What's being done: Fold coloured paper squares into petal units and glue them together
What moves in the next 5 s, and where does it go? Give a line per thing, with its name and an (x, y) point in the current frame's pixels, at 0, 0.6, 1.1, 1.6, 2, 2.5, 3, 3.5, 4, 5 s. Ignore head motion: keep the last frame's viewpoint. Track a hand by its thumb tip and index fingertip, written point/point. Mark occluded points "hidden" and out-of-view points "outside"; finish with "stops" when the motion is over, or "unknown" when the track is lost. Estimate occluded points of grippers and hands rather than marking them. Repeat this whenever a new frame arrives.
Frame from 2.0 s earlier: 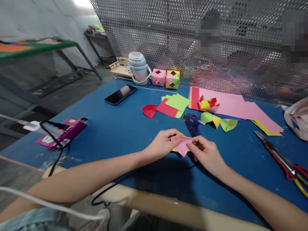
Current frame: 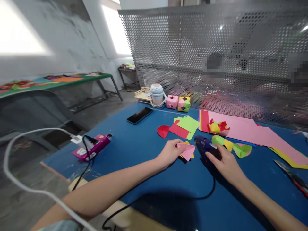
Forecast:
blue hot glue gun: (206, 147) (212, 155) (205, 163) (205, 164) (205, 165) (206, 163) (204, 164) (203, 164) (207, 162) (209, 151)
right hand: (207, 152)/(210, 149) (211, 164)/(209, 161) (205, 170)/(204, 167) (206, 170)/(204, 168) (207, 171)/(205, 169) (207, 170)/(206, 170) (207, 170)/(206, 170) (207, 171)/(206, 170) (206, 168)/(207, 169) unknown

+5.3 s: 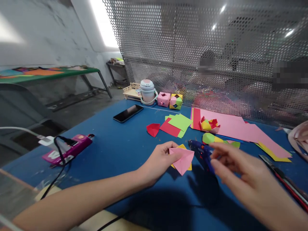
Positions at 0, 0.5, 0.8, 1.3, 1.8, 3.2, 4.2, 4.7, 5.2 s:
pink and yellow folded paper petal unit: (182, 159) (188, 175) (189, 176) (187, 178) (187, 178) (187, 182) (182, 170) (177, 154) (178, 154)
left hand: (185, 153)/(181, 155) (191, 168)/(188, 168) (186, 163)/(186, 166) (186, 164)/(187, 168) (187, 164)/(188, 168) (188, 173)/(184, 172) (188, 161)/(185, 162) (179, 149)/(178, 148) (177, 151)/(177, 147)
right hand: (216, 160)/(209, 146) (192, 168)/(192, 172) (193, 169)/(191, 168) (193, 169)/(192, 175) (192, 168)/(191, 167) (191, 168)/(187, 172) (193, 165)/(191, 166) (231, 148)/(225, 144) (201, 158)/(201, 155)

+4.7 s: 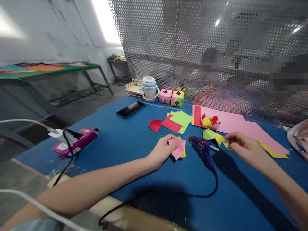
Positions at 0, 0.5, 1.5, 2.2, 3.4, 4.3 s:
pink and yellow folded paper petal unit: (178, 148) (179, 149) (186, 163) (184, 162) (182, 154) (181, 153)
blue hot glue gun: (203, 147) (203, 146) (200, 144) (200, 144) (201, 145) (198, 157)
left hand: (180, 144)/(179, 143) (178, 146)/(178, 142) (187, 155)/(185, 155) (182, 155)/(185, 152) (178, 149)/(181, 150) (177, 148)/(181, 149)
right hand: (230, 144)/(224, 140) (201, 153)/(201, 151) (191, 156)/(193, 165) (193, 157)/(192, 161) (199, 149)/(199, 147) (198, 163)/(200, 166)

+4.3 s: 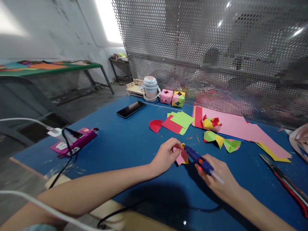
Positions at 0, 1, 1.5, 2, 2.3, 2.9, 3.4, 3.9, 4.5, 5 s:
pink and yellow folded paper petal unit: (181, 155) (181, 155) (181, 155) (181, 156) (181, 155) (181, 154) (181, 155) (181, 156) (179, 148) (184, 160)
blue hot glue gun: (199, 160) (197, 161) (196, 162) (197, 161) (197, 161) (199, 160) (198, 161) (198, 159) (204, 146) (203, 145)
left hand: (178, 149)/(181, 151) (177, 149)/(180, 151) (177, 150)/(181, 151) (178, 150)/(181, 151) (177, 150)/(181, 151) (177, 150)/(180, 151) (178, 150)/(181, 151) (177, 150)/(180, 151) (175, 146)/(175, 143) (182, 153)/(182, 143)
right hand: (199, 166)/(201, 169) (200, 167)/(202, 170) (200, 167)/(202, 170) (200, 167)/(202, 170) (200, 167)/(202, 170) (200, 166)/(202, 169) (199, 167)/(202, 170) (198, 165)/(202, 169) (201, 149)/(202, 147) (197, 162)/(197, 158)

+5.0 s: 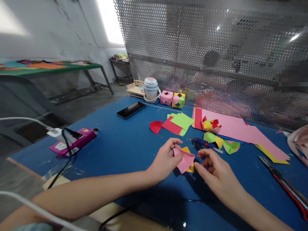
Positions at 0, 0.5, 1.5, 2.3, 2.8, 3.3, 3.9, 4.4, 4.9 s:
pink and yellow folded paper petal unit: (185, 160) (188, 171) (189, 175) (190, 178) (191, 176) (189, 165) (185, 164) stops
left hand: (182, 154)/(182, 144) (190, 160)/(188, 162) (189, 165)/(191, 166) (185, 167)/(186, 170) (187, 164)/(188, 167) (186, 158)/(184, 160) (189, 157)/(190, 160) (188, 156)/(190, 157) (190, 158)/(189, 157)
right hand: (197, 163)/(198, 159) (192, 162)/(193, 164) (193, 166)/(193, 165) (191, 166)/(190, 165) (193, 163)/(192, 170) (194, 162)/(192, 167) (193, 161)/(194, 164) (194, 161)/(195, 166) (195, 168)/(186, 162)

